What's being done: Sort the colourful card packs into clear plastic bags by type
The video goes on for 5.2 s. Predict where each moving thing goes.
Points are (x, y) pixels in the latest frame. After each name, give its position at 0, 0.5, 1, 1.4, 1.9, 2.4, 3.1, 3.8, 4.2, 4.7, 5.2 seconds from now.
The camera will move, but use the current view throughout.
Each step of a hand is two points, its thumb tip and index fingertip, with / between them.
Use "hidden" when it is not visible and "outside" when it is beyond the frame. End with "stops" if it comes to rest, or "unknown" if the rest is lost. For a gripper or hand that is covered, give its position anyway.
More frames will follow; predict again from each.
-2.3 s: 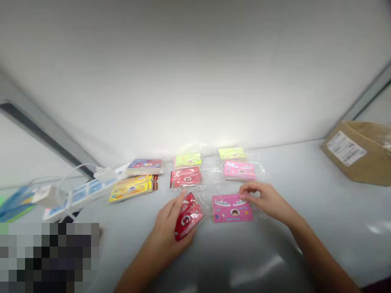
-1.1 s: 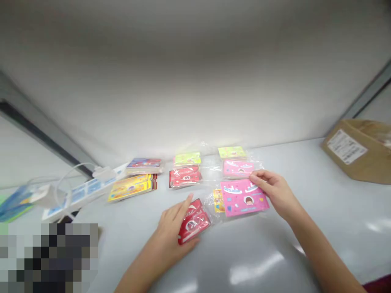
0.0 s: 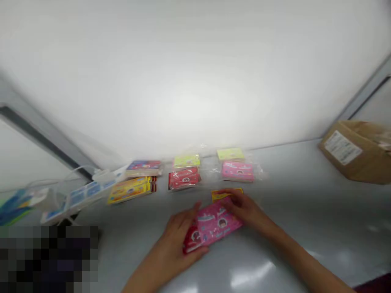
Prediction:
pink card pack: (219, 221) (204, 230) (202, 229) (202, 229) stops
yellow card pack: (225, 195) (225, 195) (229, 201) (229, 201) (229, 197) (234, 191) (234, 210) (235, 207) (232, 206) (229, 207) (229, 212)
right hand: (222, 200)/(218, 194) (222, 223)/(210, 219) (233, 209)/(228, 192) (234, 211)/(229, 196) (236, 209)/(231, 191) (241, 197)/(236, 179) (237, 193)/(234, 186) (239, 187)/(238, 183) (236, 187)/(235, 183) (235, 187)/(234, 186) (230, 195)/(228, 188)

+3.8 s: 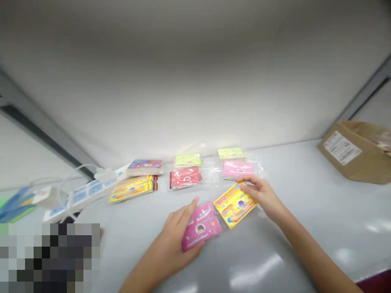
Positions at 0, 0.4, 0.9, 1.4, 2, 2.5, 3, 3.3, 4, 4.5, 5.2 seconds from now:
clear bag filled with card packs: (200, 227) (200, 227) (200, 227) (199, 229) (198, 235) (202, 231) (199, 233) (200, 232) (193, 227) (192, 226) (197, 229)
pink card pack: (202, 226) (201, 226) (201, 226) (201, 228) (196, 238) hidden hidden hidden hidden hidden hidden
yellow card pack: (236, 205) (232, 205) (229, 205) (230, 210) (222, 222) (206, 228) (199, 233) (199, 231) (188, 231) (185, 231) (192, 232)
left hand: (198, 240)/(198, 201) (198, 240)/(196, 200) (198, 240)/(197, 200) (198, 242)/(199, 202) (201, 250)/(201, 203) (201, 247)/(201, 202) (199, 245)/(201, 203) (201, 253)/(199, 201) (196, 244)/(185, 198) (189, 243)/(189, 203) (195, 250)/(195, 203)
right hand: (240, 186)/(238, 182) (237, 186)/(235, 182) (236, 186)/(234, 184) (231, 194)/(228, 187) (225, 202)/(219, 196) (219, 211)/(214, 205) (221, 229)/(205, 216) (222, 220)/(209, 211) (248, 179)/(244, 183) (249, 199)/(249, 202) (242, 207)/(241, 206)

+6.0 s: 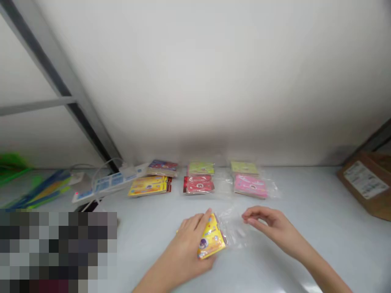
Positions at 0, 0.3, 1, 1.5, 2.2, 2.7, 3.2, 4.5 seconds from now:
clear bag filled with card packs: (211, 236) (212, 236) (206, 231) (209, 234) stops
yellow card pack: (210, 237) (211, 237) (204, 231) (208, 236) stops
left hand: (207, 257)/(213, 212) (206, 255)/(212, 211) (200, 246)/(204, 208) (202, 254)/(211, 213) (203, 254)/(212, 214) stops
right hand: (247, 221)/(243, 221) (250, 220)/(246, 219) (243, 234)/(243, 237) (249, 217)/(243, 215) (251, 224)/(249, 226) (240, 221)/(234, 221) (268, 221)/(263, 215) (268, 227)/(261, 220)

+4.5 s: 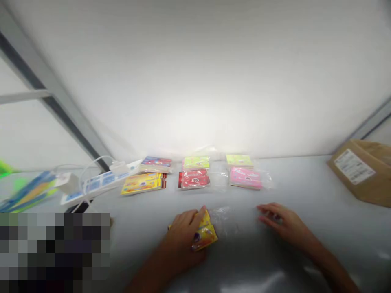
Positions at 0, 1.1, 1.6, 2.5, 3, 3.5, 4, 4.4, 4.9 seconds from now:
clear bag filled with card packs: (205, 230) (205, 232) (206, 232) (205, 231) (205, 232) (205, 233) (206, 232) (207, 229) (213, 236)
yellow card pack: (205, 231) (204, 232) (204, 233) (205, 232) (205, 233) (204, 234) (204, 233) (206, 230) (212, 236)
left hand: (200, 249)/(208, 210) (200, 248)/(208, 210) (200, 249)/(207, 211) (200, 248)/(208, 210) (200, 249)/(207, 210) (200, 251)/(207, 211) (199, 250)/(207, 211) (204, 247)/(207, 204) (210, 255)/(214, 208)
right hand: (262, 217)/(257, 211) (256, 212)/(253, 214) (261, 211)/(254, 210) (257, 215)/(258, 218) (244, 216)/(238, 213) (253, 220)/(249, 222) (231, 221)/(226, 223) (232, 199)/(227, 197) (224, 209)/(205, 218)

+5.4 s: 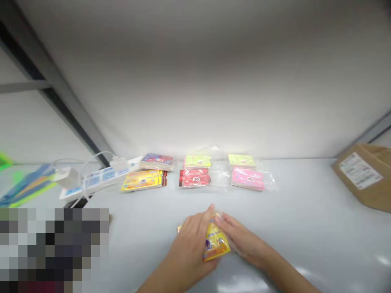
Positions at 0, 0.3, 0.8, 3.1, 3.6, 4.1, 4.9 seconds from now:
clear bag filled with card packs: (215, 241) (216, 244) (214, 234) hidden (280, 168) stops
yellow card pack: (215, 242) (216, 244) (213, 235) hidden (280, 167) stops
empty clear plastic bag: (258, 179) (258, 179) (258, 179) (258, 179) (258, 179) (256, 181) (229, 225)
left hand: (211, 253)/(217, 208) (209, 254)/(221, 213) (218, 248)/(216, 207) (207, 244)/(214, 221) (207, 244)/(216, 222) (207, 247)/(214, 224) (206, 224)/(210, 216)
right hand: (215, 218)/(207, 221) (214, 218)/(207, 219) (218, 227)/(207, 232) unknown

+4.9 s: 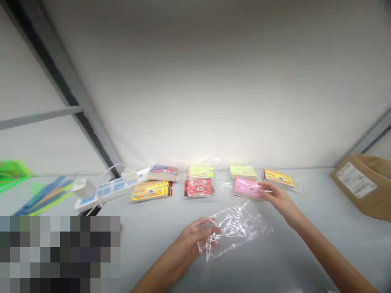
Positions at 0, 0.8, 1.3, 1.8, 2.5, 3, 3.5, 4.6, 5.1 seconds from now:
pink-topped stack of card packs: (250, 189) (252, 193) (257, 232) (257, 236) stops
empty clear plastic bag: (233, 230) (235, 233) (225, 221) (223, 223) (220, 218) (220, 227) (220, 232) (205, 228) (210, 232)
left hand: (214, 230)/(216, 222) (213, 231)/(216, 224) (210, 224)/(211, 218) (208, 223)/(211, 217) (204, 219)/(208, 213) (206, 221)/(209, 217) (207, 223)/(211, 219) (198, 230)/(195, 205) (204, 251)/(207, 210)
right hand: (258, 191)/(256, 186) (255, 192)/(255, 189) (266, 227)/(257, 219) (265, 196)/(261, 188) (275, 228)/(263, 216) (237, 206)/(236, 206) (229, 181)/(232, 184) (266, 229)/(262, 226) (268, 223)/(266, 219)

